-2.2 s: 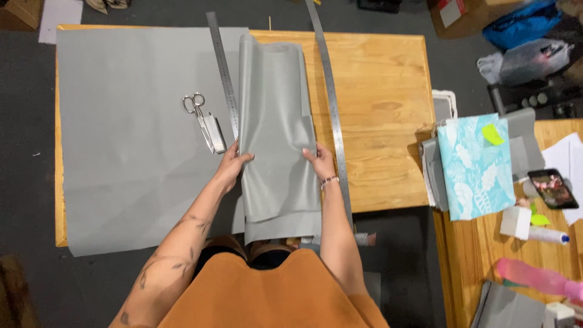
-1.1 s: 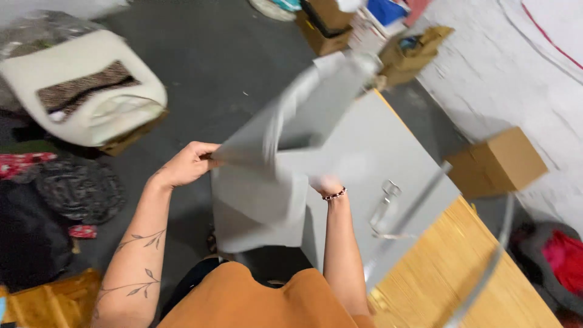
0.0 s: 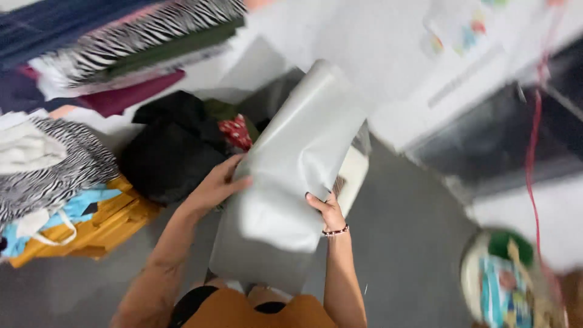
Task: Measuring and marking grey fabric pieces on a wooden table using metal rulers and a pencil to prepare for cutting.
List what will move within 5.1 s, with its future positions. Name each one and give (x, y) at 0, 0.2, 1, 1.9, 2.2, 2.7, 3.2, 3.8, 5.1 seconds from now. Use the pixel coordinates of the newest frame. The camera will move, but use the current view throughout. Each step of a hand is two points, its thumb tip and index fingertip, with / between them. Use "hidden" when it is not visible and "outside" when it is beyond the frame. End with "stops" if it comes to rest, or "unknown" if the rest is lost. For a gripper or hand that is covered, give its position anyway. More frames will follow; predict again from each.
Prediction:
large folded grey fabric: (287, 178) (244, 116) outside outside stops
left hand: (257, 184)/(259, 160) (198, 207)/(194, 173) outside (68, 192)/(84, 190) (82, 256)/(102, 264) outside outside outside outside
right hand: (302, 196)/(312, 176) (276, 133)/(279, 116) outside (88, 91)/(97, 104) (85, 213)/(105, 224) outside outside outside outside

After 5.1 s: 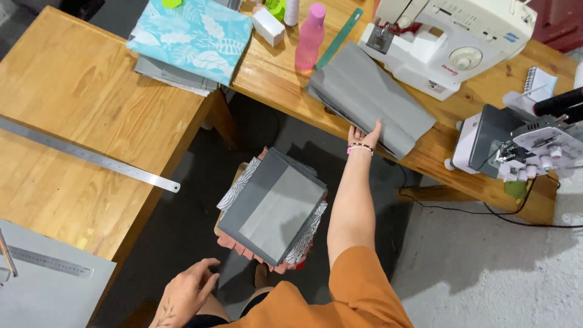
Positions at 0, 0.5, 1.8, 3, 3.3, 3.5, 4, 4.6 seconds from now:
medium folded grey fabric: (371, 98) (376, 137) outside hidden hidden hidden hidden hidden
left hand: (218, 276)/(219, 266) (206, 279)/(210, 266) outside outside outside outside outside (210, 306)/(192, 322)
right hand: (378, 122)/(369, 128) (377, 173)/(387, 165) outside unknown

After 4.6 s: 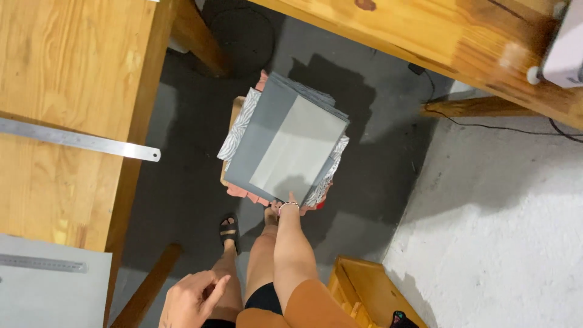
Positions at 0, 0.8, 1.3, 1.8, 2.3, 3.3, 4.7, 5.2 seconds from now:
small light grey fabric rectangle: (299, 149) (290, 173) outside outside outside hidden hidden hidden
left hand: (226, 278)/(210, 298) (206, 322)/(203, 302) outside outside outside outside outside outside
right hand: (299, 193)/(287, 207) (300, 236)/(313, 225) outside outside outside outside outside outside

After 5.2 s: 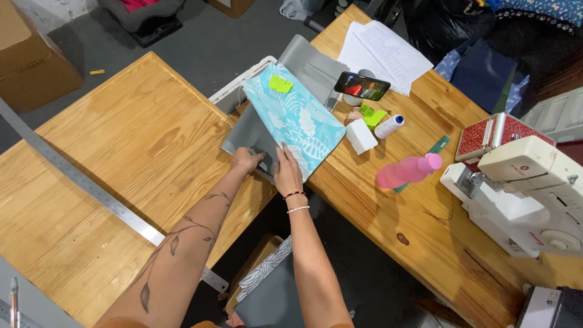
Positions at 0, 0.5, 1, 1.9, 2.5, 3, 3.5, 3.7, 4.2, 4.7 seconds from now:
long grey fabric strip: (251, 138) (218, 175) outside outside outside outside outside outside outside outside
left hand: (264, 154)/(250, 152) (199, 186)/(201, 177) outside outside outside outside outside outside outside outside
right hand: (278, 165)/(276, 145) (273, 157)/(278, 144) (202, 236)/(193, 236) outside outside outside outside outside outside (134, 299)/(137, 299)

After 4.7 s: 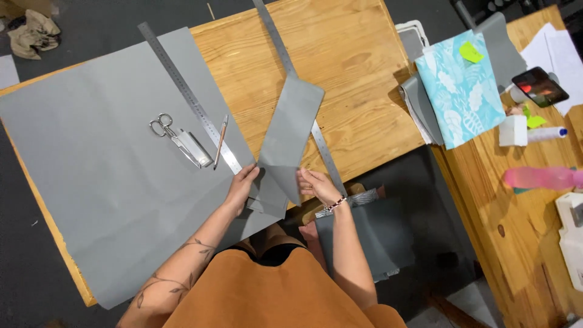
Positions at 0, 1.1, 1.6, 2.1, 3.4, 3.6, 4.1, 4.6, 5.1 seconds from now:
long grey fabric strip: (287, 141) (279, 155) (282, 149) (275, 159) (275, 159) (278, 156) (282, 159) (288, 164) (288, 166)
long metal ruler: (291, 73) (291, 73) (291, 73) (291, 73) (306, 76) (333, 80) (369, 102) (377, 86) (377, 86)
left hand: (257, 166)/(254, 165) (311, 88)/(298, 71) (287, 93)/(293, 84) (286, 97)/(283, 88) (261, 103)/(269, 87) (259, 105)/(268, 88) (271, 107)/(283, 92) (292, 109)/(300, 97) (283, 111)/(297, 99)
right hand: (302, 171)/(295, 174) (302, 109)/(298, 96) (308, 109)/(297, 96) (298, 108)/(291, 96) (321, 121)/(327, 109) (348, 124)/(346, 121) (391, 151)/(386, 155) (363, 138)/(381, 131) (299, 131)/(308, 105)

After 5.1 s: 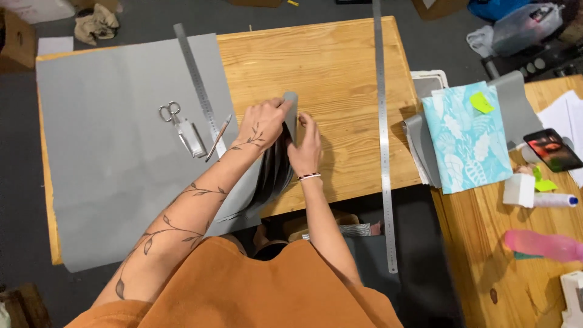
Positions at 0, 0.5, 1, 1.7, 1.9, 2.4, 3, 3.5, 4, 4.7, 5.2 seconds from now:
long grey fabric strip: (269, 169) (256, 165) (228, 178) (233, 178) (233, 180) (239, 176) (244, 175) (247, 174) (249, 174) (237, 177) (233, 178)
left hand: (274, 115)/(290, 107) (248, 117)/(265, 102) (179, 185)/(182, 181) (122, 200)/(116, 192) (120, 192)/(113, 183) (113, 201)/(97, 198) (127, 204)/(109, 204) (115, 204)/(106, 208) (111, 207)/(105, 205) stops
right hand: (287, 139)/(299, 114) (291, 143)/(290, 110) (308, 137)/(307, 132) (328, 148)/(342, 143) (334, 148)/(342, 137) (335, 159)/(354, 152) (340, 160)/(360, 153) (351, 153)/(360, 148) (352, 153)/(358, 147) (357, 152)/(362, 147) (352, 151)/(356, 148)

